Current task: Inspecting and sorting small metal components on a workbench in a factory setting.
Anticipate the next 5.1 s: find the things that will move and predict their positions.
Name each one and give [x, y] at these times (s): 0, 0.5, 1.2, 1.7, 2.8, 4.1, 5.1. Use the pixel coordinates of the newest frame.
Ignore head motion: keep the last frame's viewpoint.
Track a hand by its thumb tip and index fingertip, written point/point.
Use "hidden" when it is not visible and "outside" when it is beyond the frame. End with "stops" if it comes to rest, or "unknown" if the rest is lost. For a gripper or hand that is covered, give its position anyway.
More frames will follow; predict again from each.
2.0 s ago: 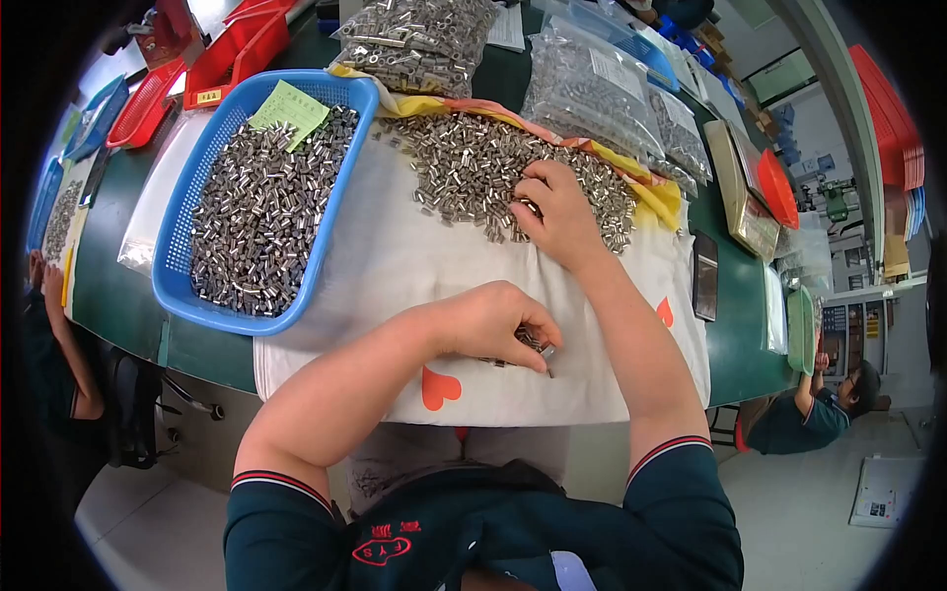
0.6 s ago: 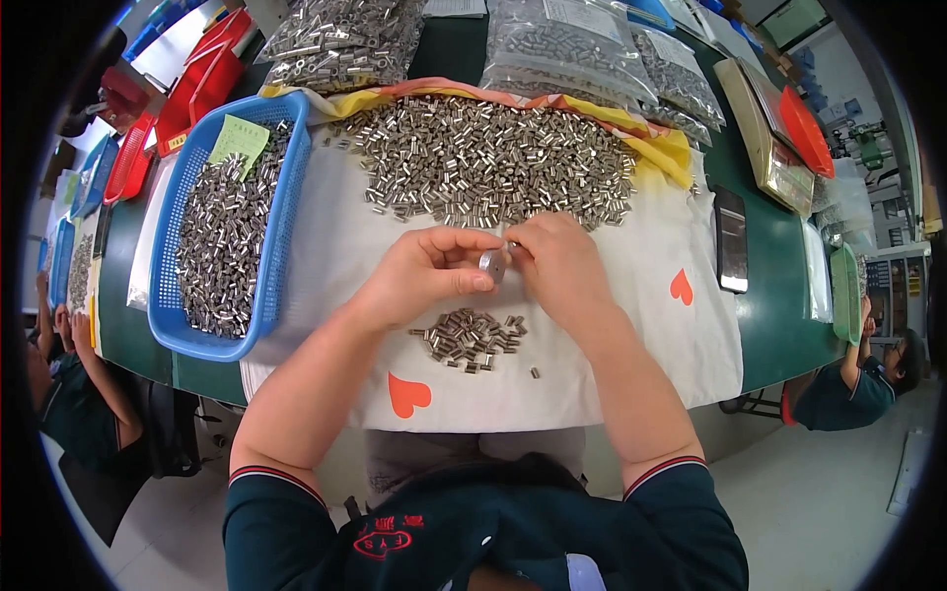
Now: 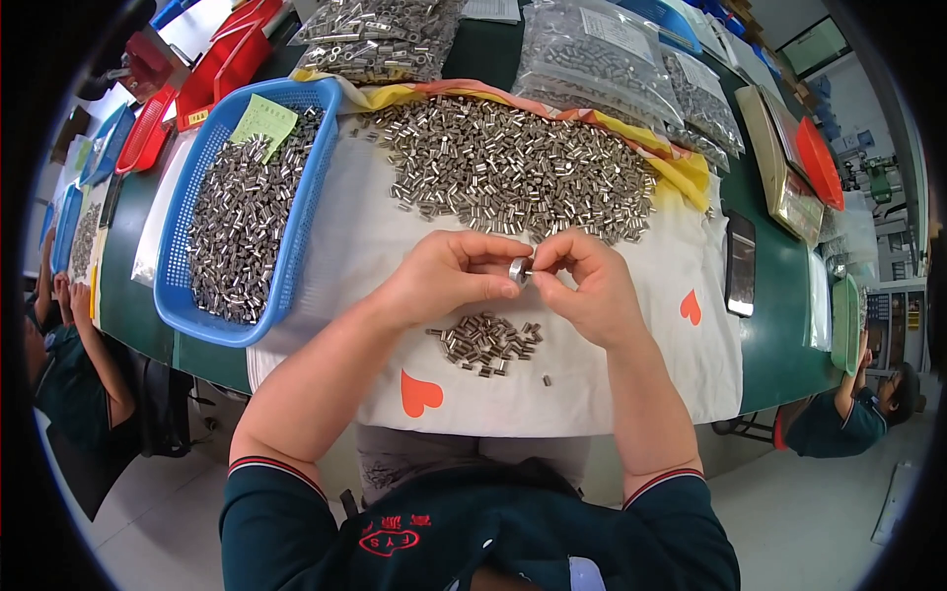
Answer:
silver ring gauge: [519, 270] [520, 268] [532, 324] [525, 283] [520, 263] stops
left hand: [513, 288]/[528, 252] [513, 286]/[527, 254] [517, 344]/[537, 311] [519, 303]/[535, 268] [516, 282]/[526, 249] stops
right hand: [537, 279]/[539, 265] [536, 282]/[538, 271] [559, 242]/[561, 238] [546, 249]/[546, 244] [537, 278]/[540, 267] [534, 273]/[537, 263] [559, 263]/[554, 257]

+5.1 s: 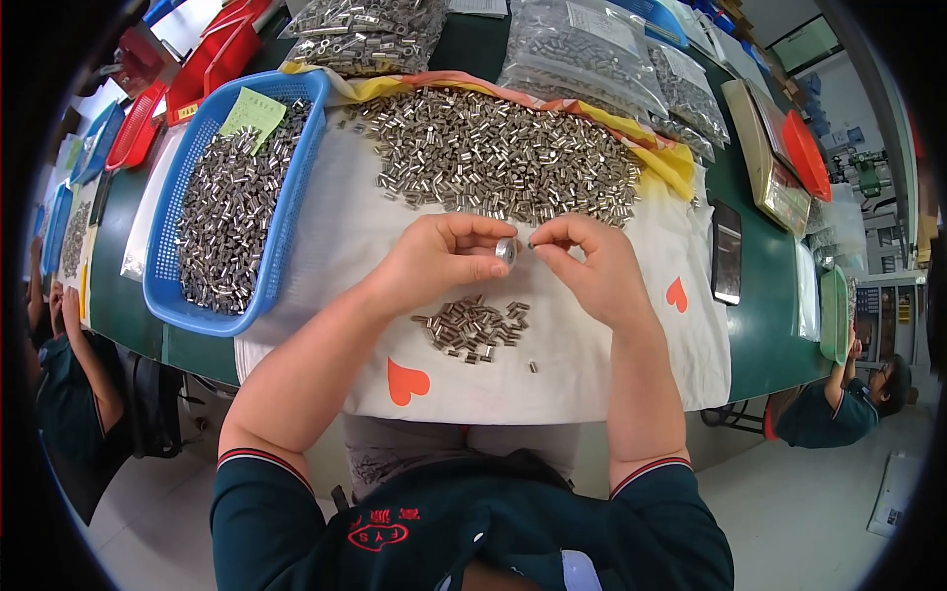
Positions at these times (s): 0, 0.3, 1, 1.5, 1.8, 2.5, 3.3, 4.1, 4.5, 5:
silver ring gauge: [506, 251] [507, 252] [518, 294] [512, 271] [505, 246] [516, 288] [509, 254] [508, 272] [508, 267] [503, 242]
left hand: [506, 264]/[514, 233] [503, 269]/[512, 237] [507, 313]/[521, 282] [505, 295]/[521, 263] [501, 264]/[511, 229] [507, 307]/[519, 277] [506, 268]/[514, 238] [505, 290]/[515, 259] [505, 286]/[517, 256] [501, 260]/[508, 228]
right hand: [544, 249]/[539, 244] [525, 264]/[522, 254] [542, 241]/[543, 233] [534, 236]/[533, 233] [525, 258]/[523, 248] [542, 236]/[545, 224] [540, 238]/[539, 232] [536, 261]/[533, 245] [536, 227]/[536, 217] [522, 253]/[523, 246]

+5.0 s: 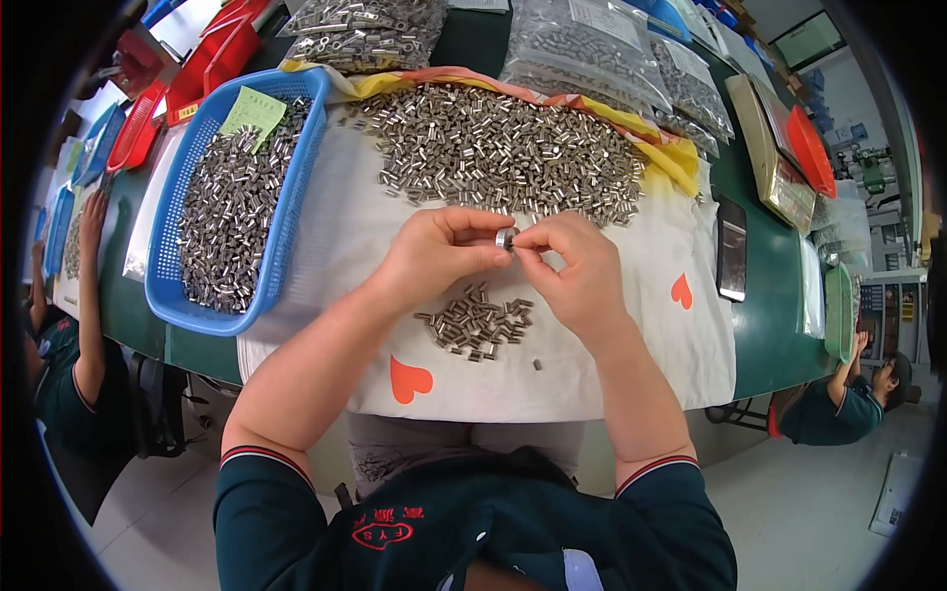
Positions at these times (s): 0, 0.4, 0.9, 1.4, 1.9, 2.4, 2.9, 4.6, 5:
silver ring gauge: [505, 239] [505, 244] [515, 276] [506, 245] [505, 242] [520, 283] [507, 248] stops
small metal sleeve: hidden hidden [535, 218] [515, 248] hidden hidden hidden hidden hidden
left hand: [503, 257]/[509, 225] [502, 261]/[509, 230] [510, 300]/[525, 268] [500, 261]/[510, 229] [504, 260]/[509, 228] [516, 308]/[527, 273] [507, 268]/[518, 237] [503, 267]/[513, 235] [504, 264]/[510, 232]
right hand: [524, 250]/[525, 243] [529, 256]/[529, 246] [544, 226]/[546, 219] [529, 254]/[525, 248] [525, 252]/[528, 247] [538, 213]/[538, 203] [541, 227]/[539, 218] [551, 235]/[553, 232] [524, 255]/[524, 246]

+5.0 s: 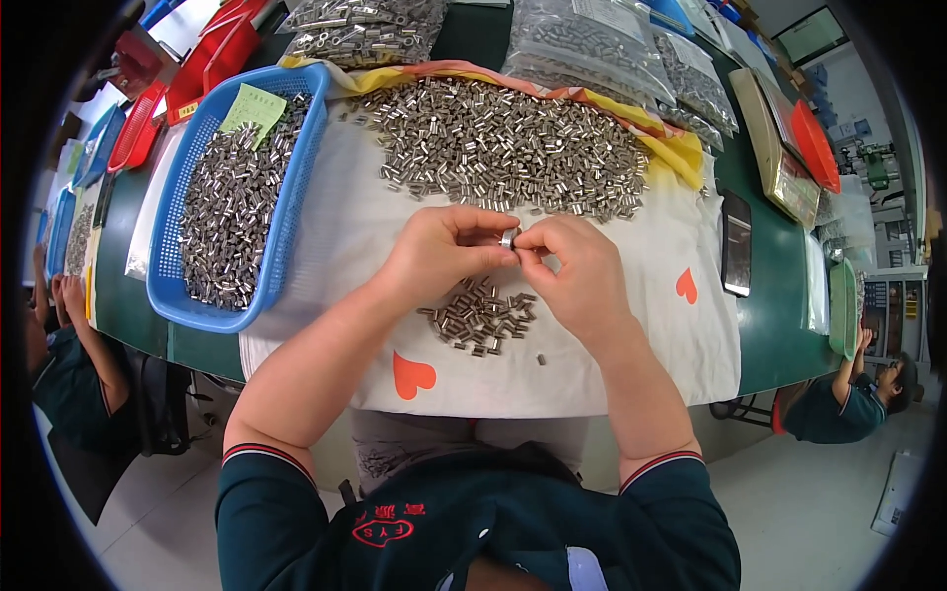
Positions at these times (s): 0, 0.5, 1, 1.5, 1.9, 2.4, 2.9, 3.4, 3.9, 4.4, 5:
silver ring gauge: [509, 238] [524, 288] [509, 233] [508, 234] [517, 254] [513, 253] [512, 233] [511, 234] [514, 240] [514, 241] [523, 278]
small metal sleeve: hidden [536, 211] [526, 228] hidden hidden hidden hidden hidden hidden hidden hidden
left hand: [507, 258]/[513, 226] [517, 302]/[528, 270] [507, 251]/[513, 219] [506, 251]/[509, 221] [514, 271]/[522, 240] [508, 273]/[521, 239] [508, 252]/[514, 220] [510, 251]/[517, 221] [508, 255]/[520, 223] [509, 258]/[519, 226] [518, 298]/[526, 265]
right hand: [527, 249]/[527, 240] [553, 225]/[555, 214] [537, 237]/[533, 229] [526, 247]/[529, 241] [538, 249]/[539, 234] [565, 232]/[567, 227] [532, 247]/[531, 238] [532, 248]/[533, 241] [540, 248]/[537, 242] [530, 255]/[533, 246] [574, 221]/[574, 213]

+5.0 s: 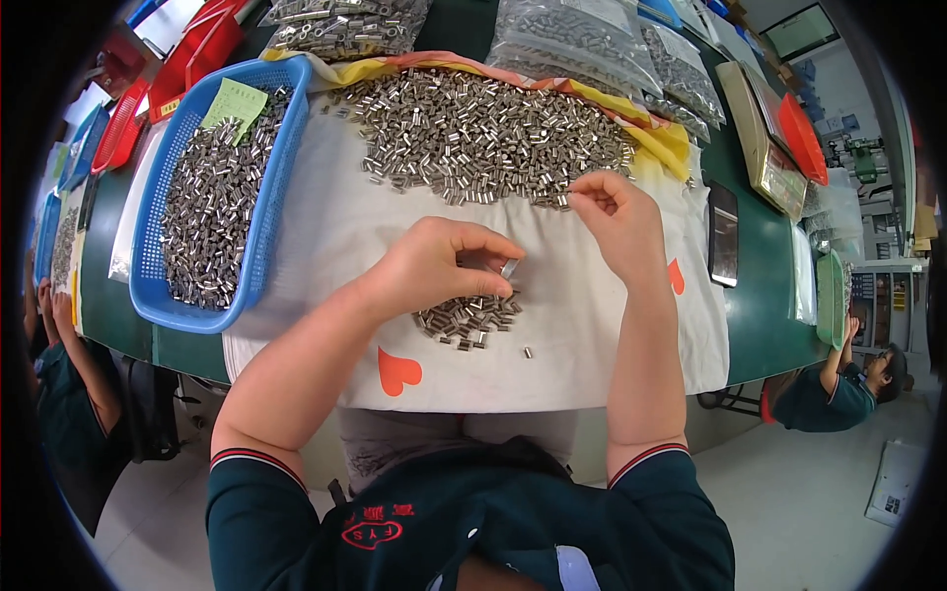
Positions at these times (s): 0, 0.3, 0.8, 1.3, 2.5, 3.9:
silver ring gauge: [509, 269] [511, 285] [486, 237] [487, 228] [501, 239] [498, 238]
small metal sleeve: hidden [533, 201] [509, 218] hidden hidden hidden
left hand: [505, 289]/[512, 256] [502, 308]/[516, 275] [482, 252]/[492, 218] [480, 245]/[488, 212] [495, 260]/[511, 224] [491, 261]/[507, 225]
right hand: [560, 211]/[561, 202] [548, 206]/[547, 196] [521, 228]/[516, 220] [507, 242]/[509, 231] [531, 214]/[533, 208] [544, 214]/[543, 210]

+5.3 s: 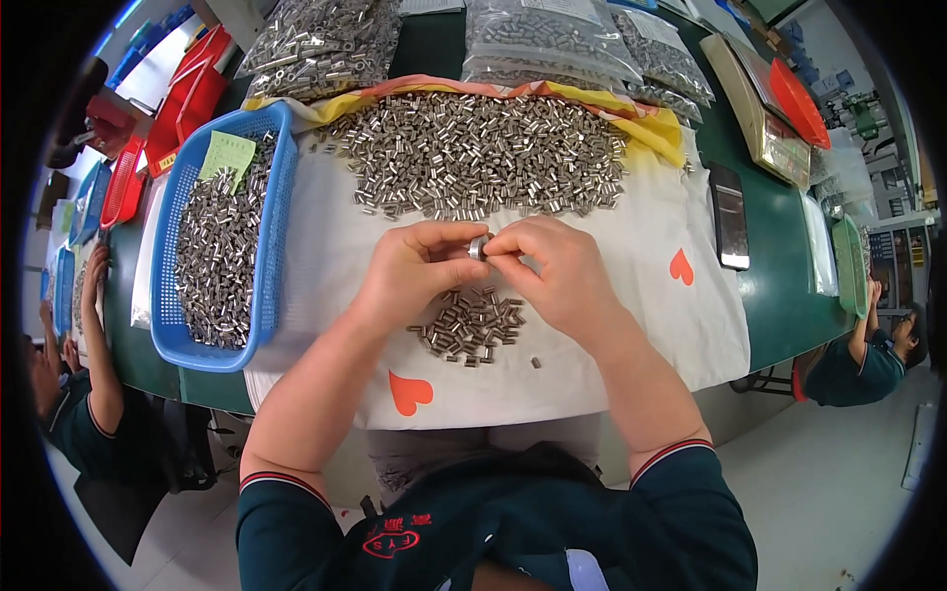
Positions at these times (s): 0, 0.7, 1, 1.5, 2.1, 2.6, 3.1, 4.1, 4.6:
silver ring gauge: [479, 247] [501, 299] [504, 285] [488, 247] [490, 246] [502, 286] [499, 272] [495, 266] [503, 279]
small metal sleeve: hidden [522, 207] [514, 220] [498, 245] hidden hidden hidden hidden hidden
left hand: [480, 267]/[482, 233] [498, 323]/[508, 285] [500, 309]/[510, 276] [485, 265]/[492, 230] [490, 268]/[495, 234] [497, 312]/[509, 278] [494, 295]/[506, 260] [496, 286]/[501, 252] [501, 303]/[510, 267]
right hand: [502, 258]/[507, 249] [537, 213]/[535, 207] [535, 227]/[535, 224] [512, 251]/[508, 243] [508, 259]/[509, 248] [568, 211]/[566, 202] [548, 220]/[550, 217] [518, 264]/[519, 255] [549, 211]/[544, 204]

